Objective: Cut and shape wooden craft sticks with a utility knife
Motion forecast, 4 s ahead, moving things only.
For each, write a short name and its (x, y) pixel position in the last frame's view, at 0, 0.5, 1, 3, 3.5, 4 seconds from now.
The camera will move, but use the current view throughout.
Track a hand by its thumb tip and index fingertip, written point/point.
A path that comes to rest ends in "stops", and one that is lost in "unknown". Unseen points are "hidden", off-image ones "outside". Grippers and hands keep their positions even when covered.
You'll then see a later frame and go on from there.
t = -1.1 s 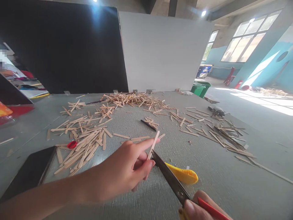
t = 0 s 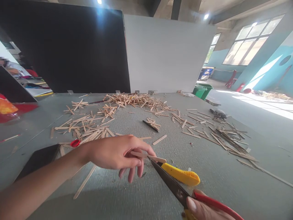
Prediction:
wooden craft stick: (149, 157) (141, 174) (141, 174) (144, 140) (145, 140) (144, 143)
left hand: (143, 167)/(158, 163) (153, 147)/(151, 158) (128, 175)/(126, 170) (155, 154)/(153, 145) (149, 151)/(151, 143) (145, 157)/(151, 143)

